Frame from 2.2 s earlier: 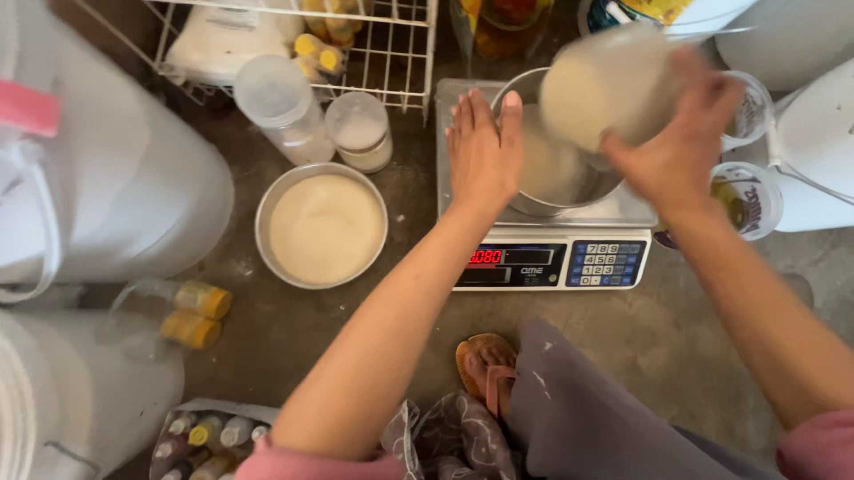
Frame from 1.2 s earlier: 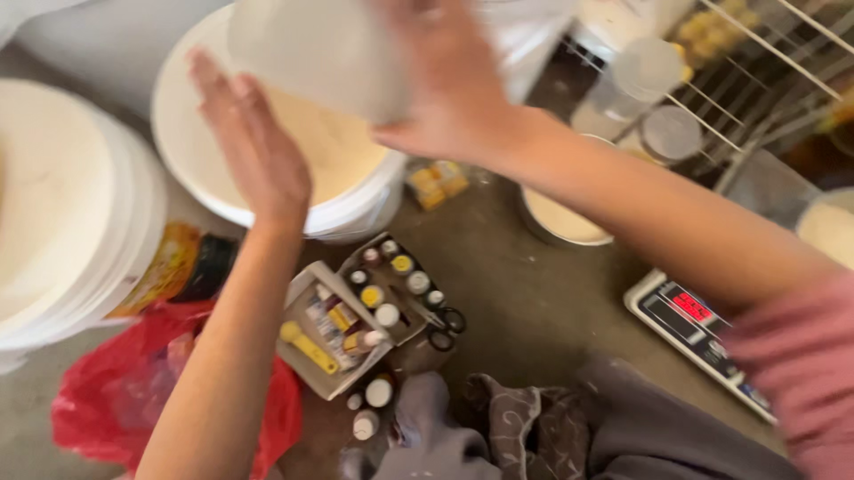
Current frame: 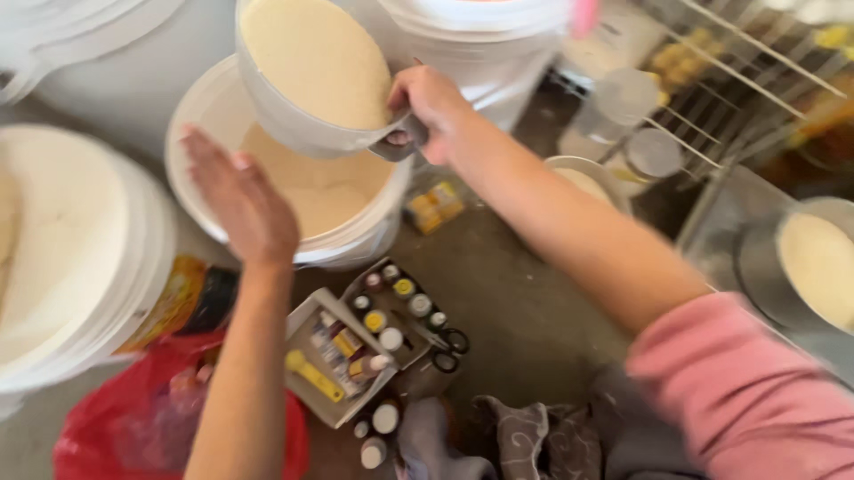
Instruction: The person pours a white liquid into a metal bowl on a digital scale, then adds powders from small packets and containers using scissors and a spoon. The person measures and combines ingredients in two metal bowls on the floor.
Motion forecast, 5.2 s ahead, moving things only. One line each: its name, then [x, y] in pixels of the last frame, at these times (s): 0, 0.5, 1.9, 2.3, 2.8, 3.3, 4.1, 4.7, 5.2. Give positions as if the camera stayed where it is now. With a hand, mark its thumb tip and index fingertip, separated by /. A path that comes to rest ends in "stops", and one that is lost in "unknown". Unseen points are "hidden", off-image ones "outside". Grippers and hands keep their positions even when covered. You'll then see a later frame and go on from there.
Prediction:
translucent plastic measuring jug: [320, 73] outside outside outside outside outside outside outside outside
left hand: [241, 158]/[192, 130] [682, 152]/[684, 92] [811, 183]/[788, 169] [807, 185]/[785, 170] [803, 185]/[788, 169] [800, 212]/[807, 213] [790, 213]/[796, 214] [782, 203]/[802, 210] [794, 202]/[803, 211]
right hand: [392, 94]/[392, 89] outside outside outside outside outside outside outside outside

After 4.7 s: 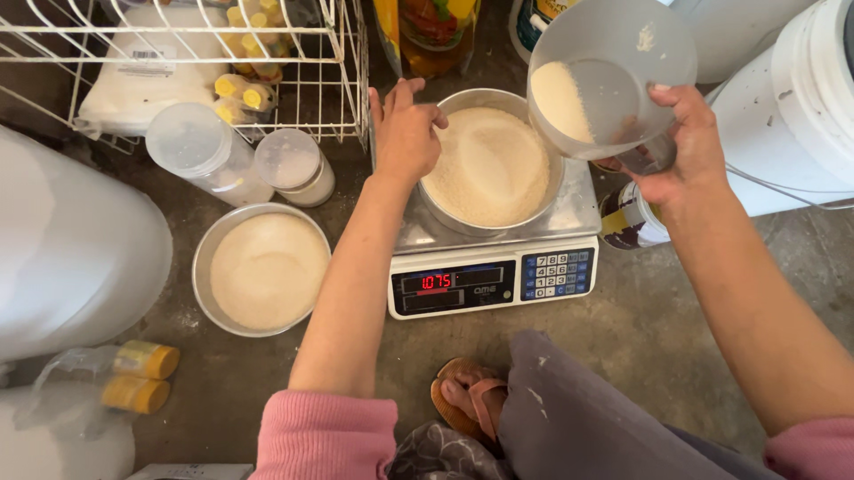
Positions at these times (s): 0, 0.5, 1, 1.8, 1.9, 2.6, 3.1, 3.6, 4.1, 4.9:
translucent plastic measuring jug: [611, 79] [608, 80] [607, 80] [601, 87] [595, 88] [545, 84] [300, 175] [195, 249] [167, 271] outside
round metal bowl: [490, 163] [490, 163] [490, 163] [490, 163] [490, 163] [473, 170] [254, 403] [260, 395] [264, 409] [221, 446]
left hand: [426, 133]/[442, 128] [429, 128]/[439, 131] [434, 162]/[440, 158] [366, 114]/[361, 106] [352, 123]/[346, 108] [408, 183]/[399, 189] [197, 453]/[202, 457] [206, 440]/[213, 440] [216, 453]/[214, 450] outside
right hand: [660, 95]/[643, 78] [656, 94]/[635, 75] [655, 92]/[632, 74] [648, 93]/[628, 74] [645, 92]/[625, 72] [602, 98]/[577, 73] [372, 145]/[343, 114] [277, 223]/[262, 189] [242, 244]/[228, 211] outside

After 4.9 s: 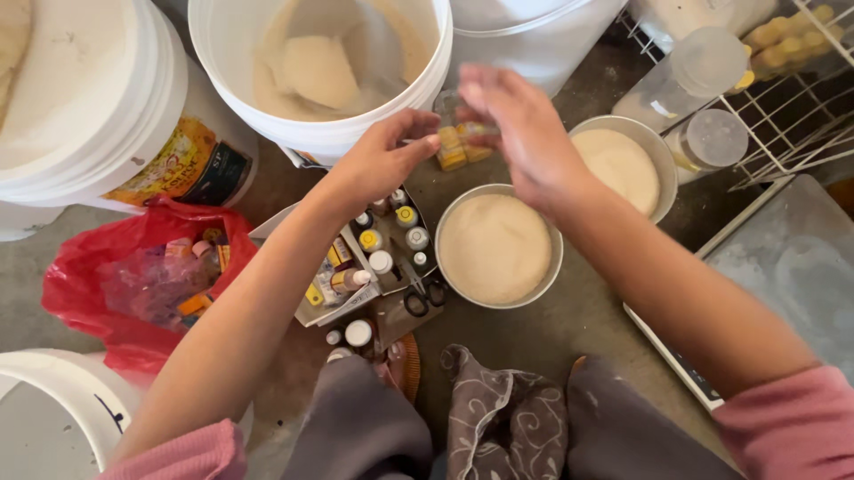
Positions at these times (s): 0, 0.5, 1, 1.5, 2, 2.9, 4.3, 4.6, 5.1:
black-handled scissors: [418, 291] [392, 267] [404, 269] [451, 211] [525, 180] [612, 158] [566, 149] [548, 180] [546, 209]
small white and blue powder packet: hidden hidden hidden hidden [310, 206] [507, 209] [531, 188] [495, 171] [515, 172]
small white and blue powder packet: hidden hidden hidden hidden hidden [593, 204] [629, 192] stops
left hand: [436, 141]/[438, 123] [380, 114]/[383, 112] [301, 223]/[299, 203] [325, 235]/[311, 226] [303, 199]/[288, 199] [509, 195]/[507, 189] [536, 197]/[523, 177] [492, 177]/[497, 175] [504, 180]/[504, 188]
right hand: [477, 96]/[468, 79] [392, 271]/[407, 264] [406, 285]/[418, 271] [461, 253]/[468, 248] [538, 222]/[534, 212] [595, 190]/[610, 184] [554, 192]/[569, 178] [544, 200]/[550, 205] [544, 229]/[560, 247]

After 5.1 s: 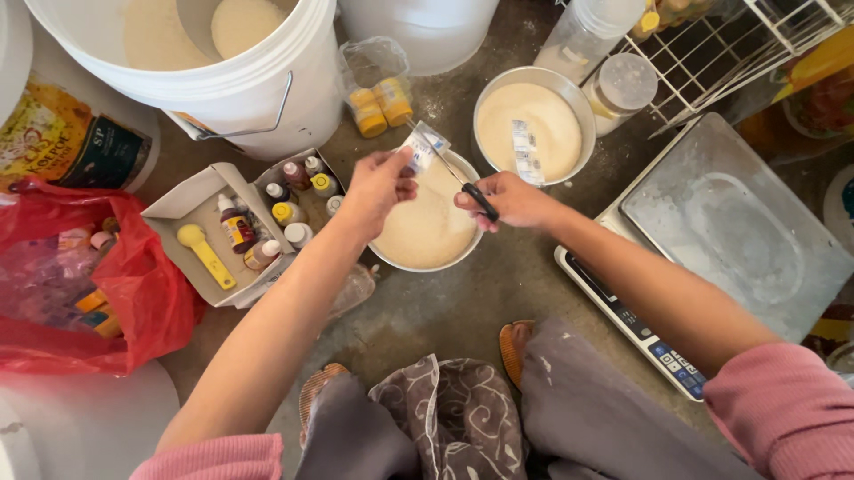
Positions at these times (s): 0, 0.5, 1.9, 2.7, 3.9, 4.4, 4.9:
black-handled scissors: [462, 183] [450, 193] [428, 156] [431, 162] [457, 183] [466, 190] [454, 153]
small white and blue powder packet: [422, 147] [414, 150] [413, 216] [416, 193] [408, 192] [401, 200] [405, 184]
left hand: [412, 157]/[414, 165] [418, 159]/[423, 171] [395, 225]/[393, 218] [383, 208]/[371, 184] [403, 191]/[392, 188] [395, 184]/[381, 186] [399, 171]/[387, 173]
right hand: [456, 201]/[475, 218] [444, 204]/[466, 228] [442, 176]/[448, 159] [435, 185]/[450, 173] [465, 200]/[478, 179] [489, 206]/[501, 180] [456, 182]/[466, 173]

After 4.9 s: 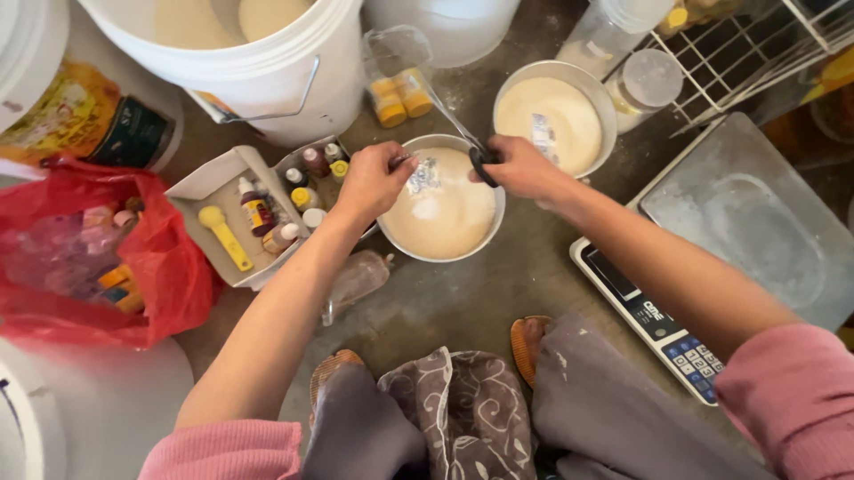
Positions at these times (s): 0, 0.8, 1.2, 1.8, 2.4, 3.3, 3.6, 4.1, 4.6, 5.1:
black-handled scissors: [472, 145] [122, 191] [430, 72] [641, 101] [613, 92] [581, 151] [566, 138] [575, 163] [583, 122] [565, 124]
small white and blue powder packet: [544, 137] [544, 137] [544, 142] [543, 148] [557, 122] [528, 81] [550, 91] [527, 88] [556, 133] [555, 130]
left hand: [417, 162]/[405, 164] [49, 220]/[26, 241] [377, 74]/[369, 74] [527, 198]/[531, 186] [549, 115]/[553, 116] [525, 93]/[522, 100] [543, 103]/[540, 115] [526, 103]/[525, 110] [552, 139]/[545, 140] [536, 139]/[538, 132]
right hand: [474, 175]/[484, 167] [145, 229]/[143, 213] [418, 107]/[414, 83] [620, 134]/[618, 123] [577, 112]/[585, 104] [573, 141]/[560, 157] [558, 146]/[562, 180] [565, 170]/[565, 193] [572, 142]/[574, 139] [578, 145]/[587, 140]

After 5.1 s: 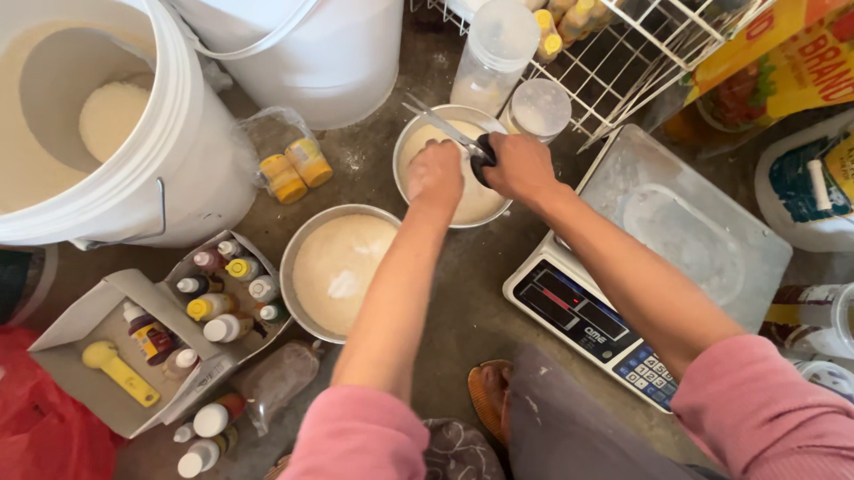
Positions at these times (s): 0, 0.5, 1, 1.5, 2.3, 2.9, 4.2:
black-handled scissors: [470, 147] [489, 136] [486, 143] [500, 129] [482, 128] [498, 119] [110, 338]
small white and blue powder packet: [463, 153] [472, 155] [468, 153] [482, 149] [475, 147] [483, 133] hidden
left hand: [448, 165]/[449, 157] [459, 163]/[456, 147] [473, 166]/[463, 132] [467, 156]/[460, 147] [466, 162]/[470, 145] [458, 124]/[459, 120] outside
right hand: [486, 166]/[495, 158] [492, 165]/[499, 163] [500, 163]/[503, 146] [500, 147]/[512, 143] [493, 152]/[498, 143] [493, 142]/[497, 144] [156, 323]/[169, 328]

